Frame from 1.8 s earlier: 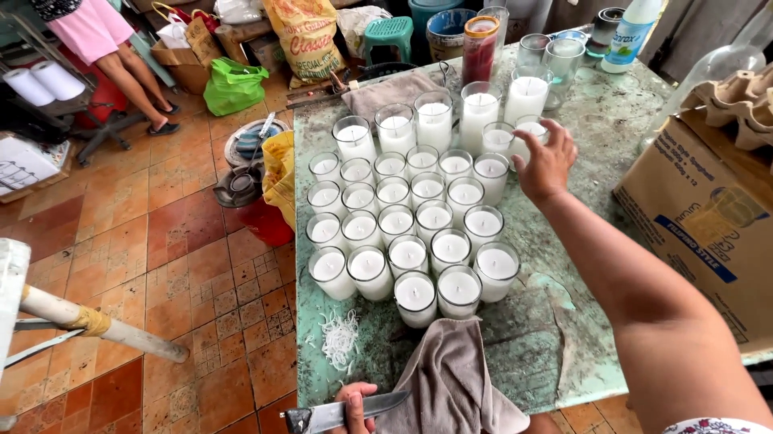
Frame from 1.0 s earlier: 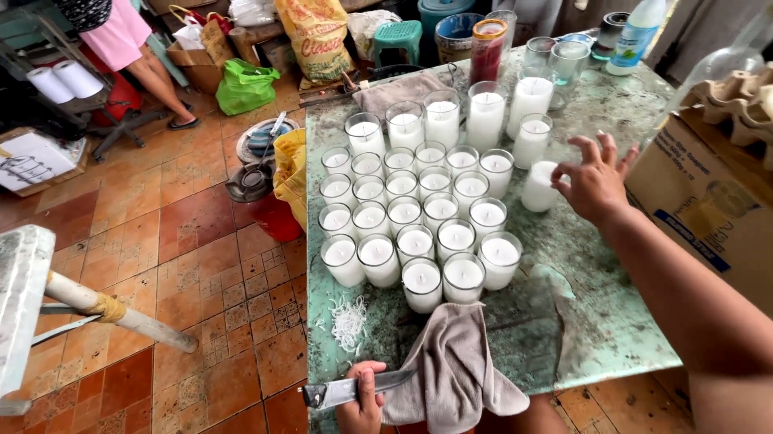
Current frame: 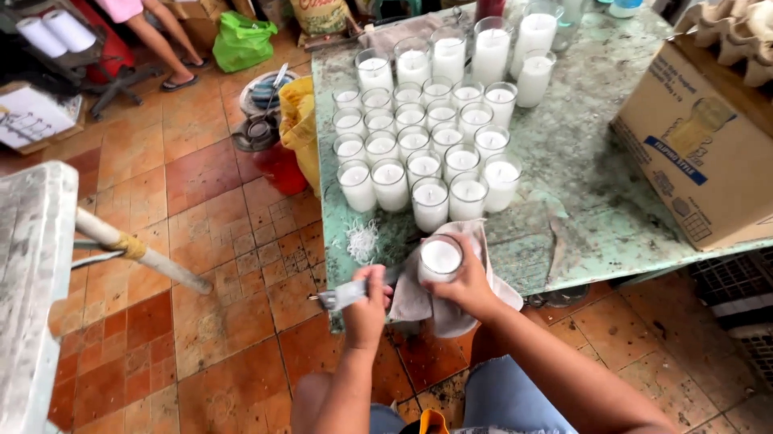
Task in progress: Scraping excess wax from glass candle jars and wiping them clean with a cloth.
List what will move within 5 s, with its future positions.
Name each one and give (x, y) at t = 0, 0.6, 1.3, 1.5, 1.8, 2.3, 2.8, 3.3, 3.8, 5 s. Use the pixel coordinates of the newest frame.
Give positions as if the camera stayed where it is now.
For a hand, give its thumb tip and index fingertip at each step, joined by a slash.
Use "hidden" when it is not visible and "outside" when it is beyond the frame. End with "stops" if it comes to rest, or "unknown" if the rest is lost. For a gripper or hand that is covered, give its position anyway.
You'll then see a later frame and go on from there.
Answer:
white candle in glass jar: (440, 260) (441, 276) (430, 255) (432, 260) (429, 266) (427, 267) (426, 267) (425, 267) (425, 265) (417, 257)
knife with dark handle: (356, 291) (319, 312) (337, 308) (356, 298) (372, 289) (372, 289) (377, 290) (383, 288) (387, 287) (317, 282)
left hand: (374, 272)/(380, 272) (324, 298)/(333, 289) (354, 293)/(359, 281) (376, 281)/(382, 268) (390, 271)/(396, 261) (386, 271)/(394, 259) (391, 271)/(401, 261) (399, 270)/(410, 263) (404, 269)/(415, 263) (335, 263)/(344, 252)
right hand: (421, 287)/(441, 237) (417, 305)/(448, 250) (410, 277)/(432, 230) (407, 281)/(436, 238) (403, 283)/(431, 238) (399, 282)/(430, 241) (398, 280)/(427, 241) (400, 280)/(425, 241) (402, 280)/(424, 240) (414, 278)/(419, 236)

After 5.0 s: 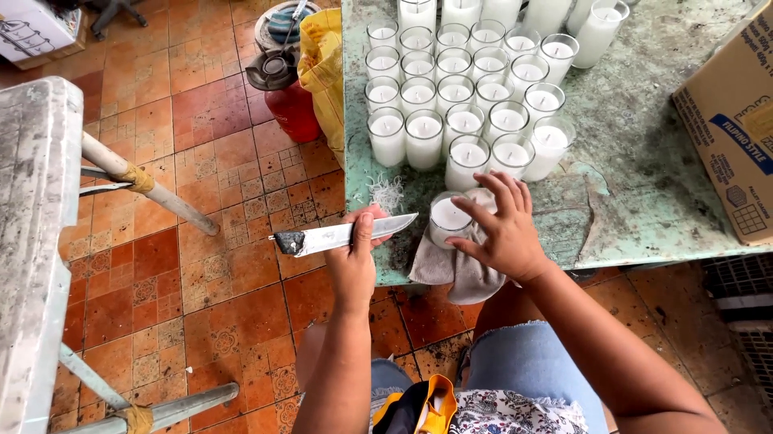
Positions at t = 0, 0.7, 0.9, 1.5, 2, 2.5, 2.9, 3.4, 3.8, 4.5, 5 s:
white candle in glass jar: (451, 221) (451, 221) (435, 218) (457, 220) (458, 226) (449, 234) (446, 234) (445, 235) (448, 234) (444, 237) (442, 239)
knife with dark handle: (344, 235) (337, 240) (320, 248) (320, 253) (375, 235) (406, 230) (407, 217) (404, 212) (382, 202) (374, 231) (388, 218)
left hand: (366, 217)/(374, 207) (344, 222)/(356, 209) (322, 230)/(334, 215) (324, 236)/(331, 223) (405, 225)/(407, 219) (442, 217)/(437, 220) (435, 216)/(429, 219) (435, 211)/(425, 215) (406, 199)/(407, 211) (407, 222)/(408, 225) (420, 215)/(415, 220)
right hand: (445, 242)/(456, 198) (448, 251)/(476, 182) (421, 244)/(437, 193) (444, 217)/(444, 188) (456, 259)/(446, 206) (448, 264)/(434, 211) (446, 264)/(433, 211) (446, 265)/(434, 214) (447, 264)/(434, 212) (443, 265)/(430, 213) (444, 267)/(429, 216)

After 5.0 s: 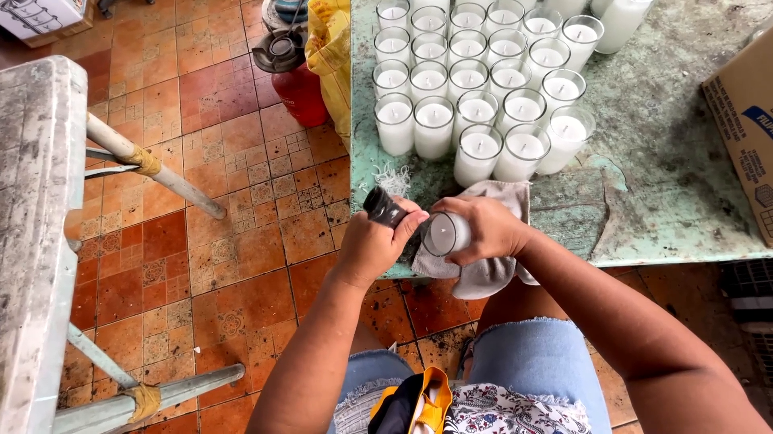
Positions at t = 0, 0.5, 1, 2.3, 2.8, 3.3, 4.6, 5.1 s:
white candle in glass jar: (446, 235) (446, 234) (445, 234) (488, 222) (495, 222) (495, 225) (490, 231) (479, 223)
knife with dark handle: (389, 213) (403, 217) (405, 217) (367, 260) (388, 265) (414, 216) (526, 203) (497, 202)
left hand: (422, 211)/(417, 216) (431, 215)/(423, 223) (433, 215)/(425, 222) (406, 248)/(411, 251) (416, 255)/(420, 257) (452, 208)/(455, 210) (527, 215)/(513, 201) (505, 211)/(503, 197)
right hand: (447, 263)/(433, 210) (447, 264)/(432, 211) (447, 265)/(432, 211) (471, 248)/(486, 193) (473, 248)/(495, 189) (473, 252)/(501, 188) (469, 249)/(477, 221) (467, 243)/(469, 206)

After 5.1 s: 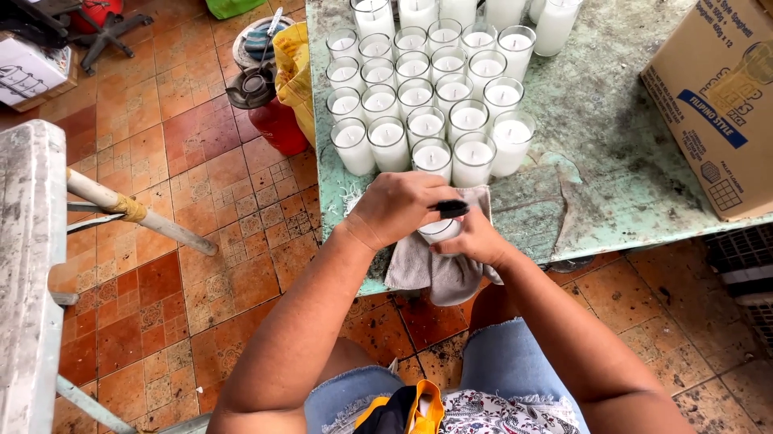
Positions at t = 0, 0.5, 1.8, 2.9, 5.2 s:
knife with dark handle: (444, 209) (420, 188) (336, 280) (330, 288) (366, 238)
light gray wiping cloth: (443, 263) (443, 263) (443, 263) (443, 263) (365, 338)
left hand: (454, 216)/(449, 204) (431, 204)/(416, 203) (366, 255)/(365, 249) (345, 272)/(343, 263) (354, 314)/(353, 319)
right hand: (430, 251)/(428, 215) (421, 253)/(424, 207) (439, 250)/(463, 199) (416, 262)/(453, 215) unknown

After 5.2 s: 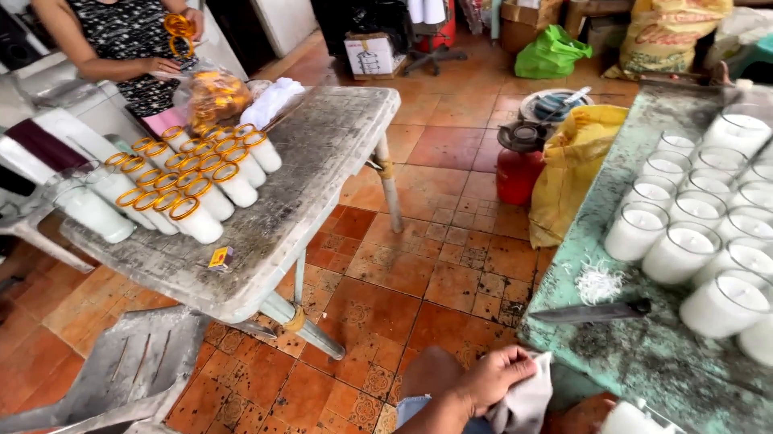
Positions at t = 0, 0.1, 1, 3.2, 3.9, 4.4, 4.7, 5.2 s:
white candle in glass jar: hidden hidden outside (583, 419) (595, 407) (614, 420) (632, 419) (657, 417)
light gray wiping cloth: (527, 393) (538, 402) outside (534, 408) (556, 369) (603, 370) (573, 379) (549, 345)
left hand: (533, 365)/(529, 368) (536, 357)/(534, 359) outside/(635, 419) (566, 382)/(563, 381) (557, 351)/(555, 352) (608, 381)/(591, 369) (585, 359)/(561, 364) (548, 355)/(549, 367)

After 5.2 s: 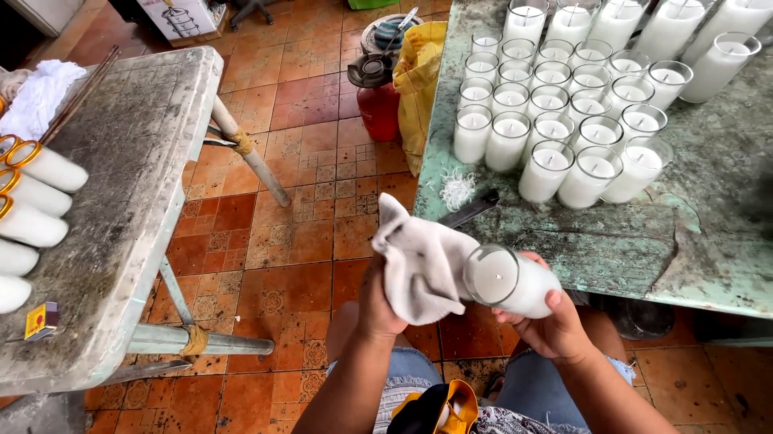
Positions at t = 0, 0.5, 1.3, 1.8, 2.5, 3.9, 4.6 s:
white candle in glass jar: (511, 281) (474, 290) (462, 276) (470, 289) (468, 302) (682, 243) (675, 123)
light gray wiping cloth: (419, 259) (407, 240) (412, 228) (443, 230) (466, 250) (494, 279) (487, 266)
left hand: (421, 269)/(424, 278) (433, 285)/(440, 262) (400, 245)/(418, 243) (415, 237)/(427, 243) (480, 264)/(463, 246) (466, 235)/(476, 225) (470, 249)/(477, 244)
right hand: (550, 295)/(522, 261) (495, 262)/(445, 294) (476, 298)/(470, 257) (504, 289)/(446, 282) (451, 322)/(482, 225) (644, 258)/(706, 222) (651, 140)/(691, 102)

